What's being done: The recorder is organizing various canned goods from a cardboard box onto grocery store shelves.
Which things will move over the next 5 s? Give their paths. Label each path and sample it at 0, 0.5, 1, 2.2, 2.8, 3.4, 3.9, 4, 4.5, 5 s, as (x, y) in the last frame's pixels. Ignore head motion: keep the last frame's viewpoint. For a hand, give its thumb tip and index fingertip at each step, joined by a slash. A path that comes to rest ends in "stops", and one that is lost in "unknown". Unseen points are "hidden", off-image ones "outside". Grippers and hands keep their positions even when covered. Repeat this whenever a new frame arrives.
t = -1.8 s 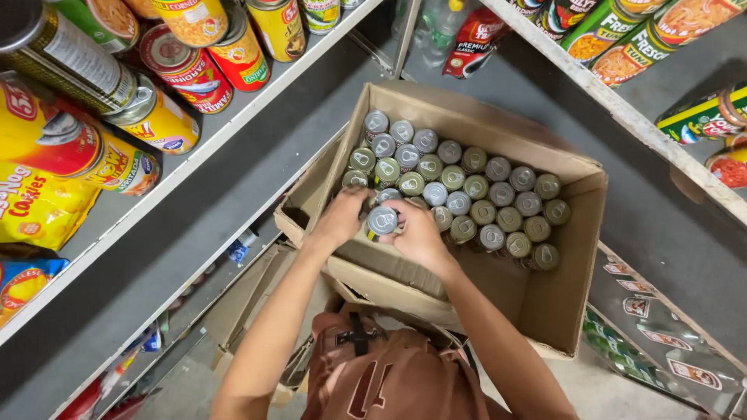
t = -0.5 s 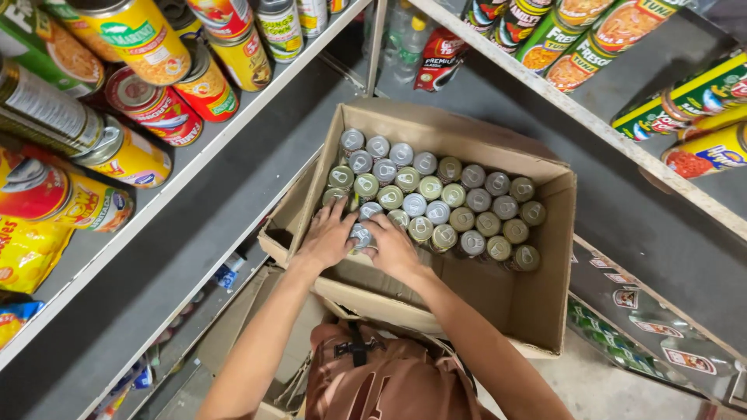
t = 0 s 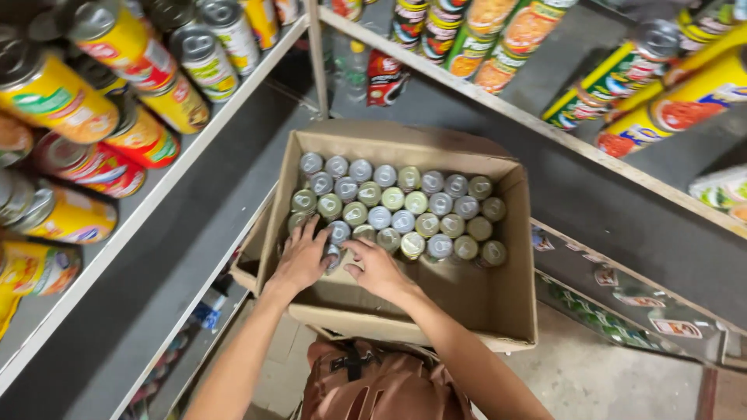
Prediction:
green Young's Town can with silver lid: (630, 64) (630, 64) (630, 64) (612, 63) (578, 95) (443, 180) (379, 236) (371, 246) (352, 264) (352, 266)
left hand: (332, 259)/(329, 228) (444, 214)/(452, 191) (558, 136)/(572, 84) (593, 98)/(599, 27) (578, 124)/(571, 56) (444, 201)/(444, 155) (384, 259)/(378, 219) (374, 272)/(371, 232) (350, 285)/(348, 249) (353, 284)/(344, 248)
right hand: (346, 270)/(342, 244) (449, 219)/(455, 202) (584, 131)/(624, 100) (605, 84)/(636, 61) (583, 120)/(596, 95) (436, 201)/(452, 167) (376, 255)/(381, 226) (369, 267)/(374, 235) (348, 285)/(353, 256) (352, 287)/(351, 255)

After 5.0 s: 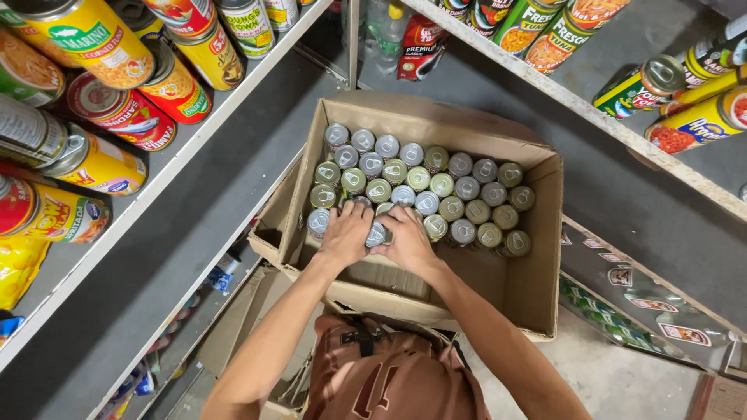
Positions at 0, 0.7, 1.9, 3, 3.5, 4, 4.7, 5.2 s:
green Young's Town can with gold lid: (638, 87) (638, 87) (638, 87) (623, 92) (647, 88) (528, 148) (425, 227) (403, 245)
left hand: (373, 252)/(368, 216) (365, 250)/(368, 215) (527, 183)/(525, 154) (617, 117)/(611, 66) (627, 120)/(626, 62) (530, 170)/(526, 129) (419, 245)/(410, 206) (378, 257)/(389, 217)
right hand: (373, 255)/(375, 223) (376, 250)/(377, 218) (538, 185)/(567, 157) (584, 132)/(665, 89) (611, 126)/(697, 83) (520, 174)/(552, 151) (419, 248)/(426, 214) (406, 264)/(404, 230)

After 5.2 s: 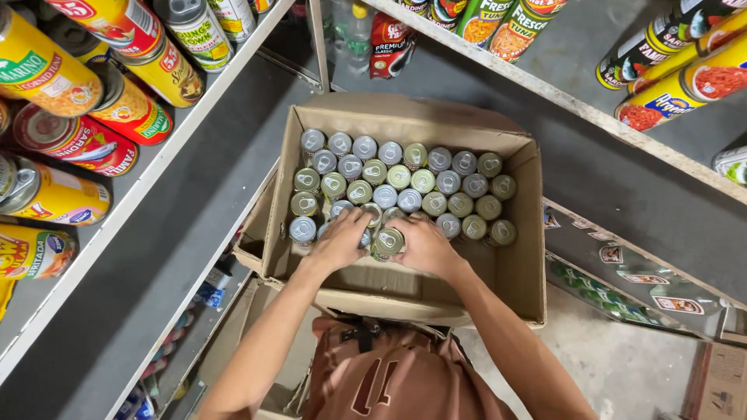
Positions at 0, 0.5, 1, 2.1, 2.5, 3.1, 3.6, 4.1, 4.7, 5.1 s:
black Family's sardines can: (683, 23) (683, 23) (683, 23) (683, 23) (683, 23) (683, 34) (657, 55) (675, 47) (694, 50) (694, 50)
black Family's sardines can: (628, 62) (628, 62) (628, 62) (628, 62) (628, 62) (635, 70) (609, 90) (616, 92) stops
left hand: (365, 256)/(373, 216) (368, 255)/(379, 216) (384, 261)/(386, 218) (471, 224)/(483, 180) (607, 103)/(624, 53) (641, 94)/(650, 35) (616, 115)/(633, 49) (647, 95)/(662, 7) (713, 21)/outside (728, 41)/outside
right hand: (392, 262)/(387, 228) (393, 260)/(379, 232) (398, 256)/(390, 226) (482, 220)/(496, 197) (527, 221)/(544, 199) (544, 239)/(561, 219) (516, 232)/(531, 211) (621, 156)/(647, 135) (673, 83)/outside (686, 83)/outside

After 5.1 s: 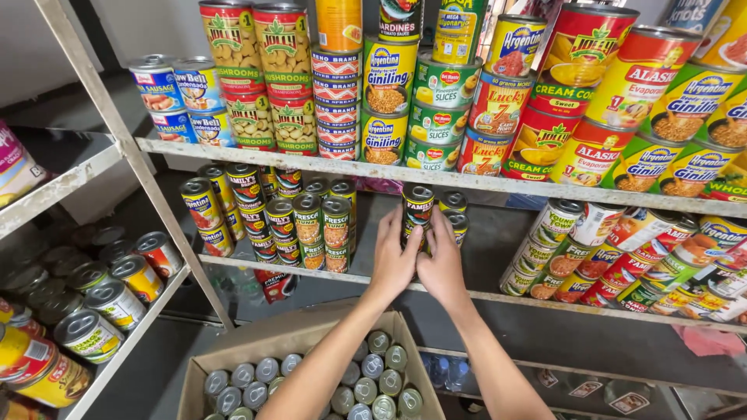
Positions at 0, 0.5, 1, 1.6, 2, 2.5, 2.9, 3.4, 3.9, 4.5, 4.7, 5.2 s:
black Family's sardines can: (418, 207) (408, 264) (363, 360) outside outside outside outside outside stops
black Family's sardines can: (414, 237) (414, 237) (414, 237) (414, 237) (414, 237) (414, 237) (414, 237) (414, 237) (414, 237) (416, 232) (417, 232) (407, 251)
left hand: (418, 229)/(399, 205) (396, 289)/(390, 256) (367, 384)/(349, 353) outside/(321, 418) outside outside outside (351, 390)/(339, 361) (407, 283)/(389, 241) (406, 261)/(395, 227) (408, 260)/(397, 227) (406, 273)/(392, 241)
right hand: (423, 250)/(434, 203) (410, 285)/(427, 252) (366, 379)/(377, 341) outside outside outside outside (375, 386)/(380, 360) (413, 287)/(436, 251) (410, 267)/(428, 237) (410, 267)/(427, 237) (414, 284)/(428, 248)

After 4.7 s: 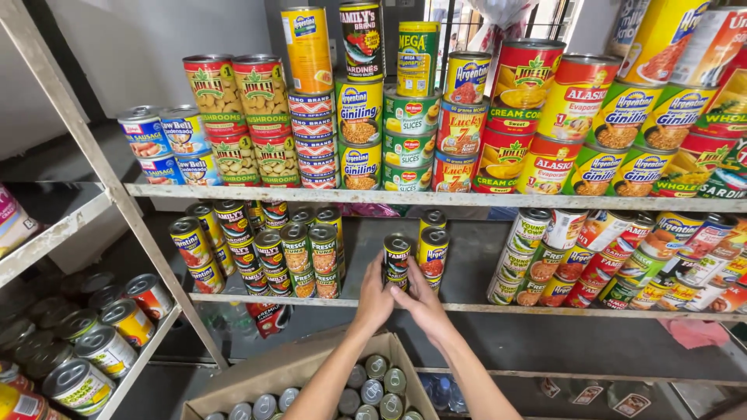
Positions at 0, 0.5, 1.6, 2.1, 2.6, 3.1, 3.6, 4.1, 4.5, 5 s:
black Family's sardines can: (397, 253) (388, 271) outside outside outside outside outside outside stops
left hand: (392, 281)/(379, 250) (389, 293)/(373, 263) outside outside outside outside outside outside (378, 369)/(382, 339) (403, 288)/(387, 247)
right hand: (393, 288)/(408, 257) (397, 303)/(409, 267) outside outside outside outside outside outside/(365, 407) (392, 356)/(395, 332) (407, 293)/(401, 265)

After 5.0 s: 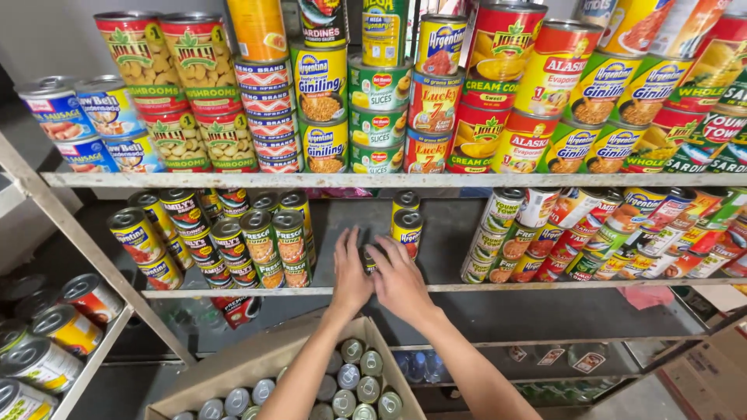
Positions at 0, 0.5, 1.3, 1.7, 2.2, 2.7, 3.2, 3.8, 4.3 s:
black Family's sardines can: (370, 259) (373, 250) (357, 269) (354, 319) (365, 377) outside outside stops
left hand: (372, 269)/(354, 228) (380, 264)/(360, 226) (362, 277)/(343, 246) (371, 329)/(336, 293) (367, 394)/(343, 352) outside/(334, 406) outside stops
right hand: (376, 275)/(369, 247) (378, 276)/(367, 247) (364, 291)/(356, 269) (357, 335)/(367, 304) (352, 399)/(364, 357) outside/(357, 418) outside stops

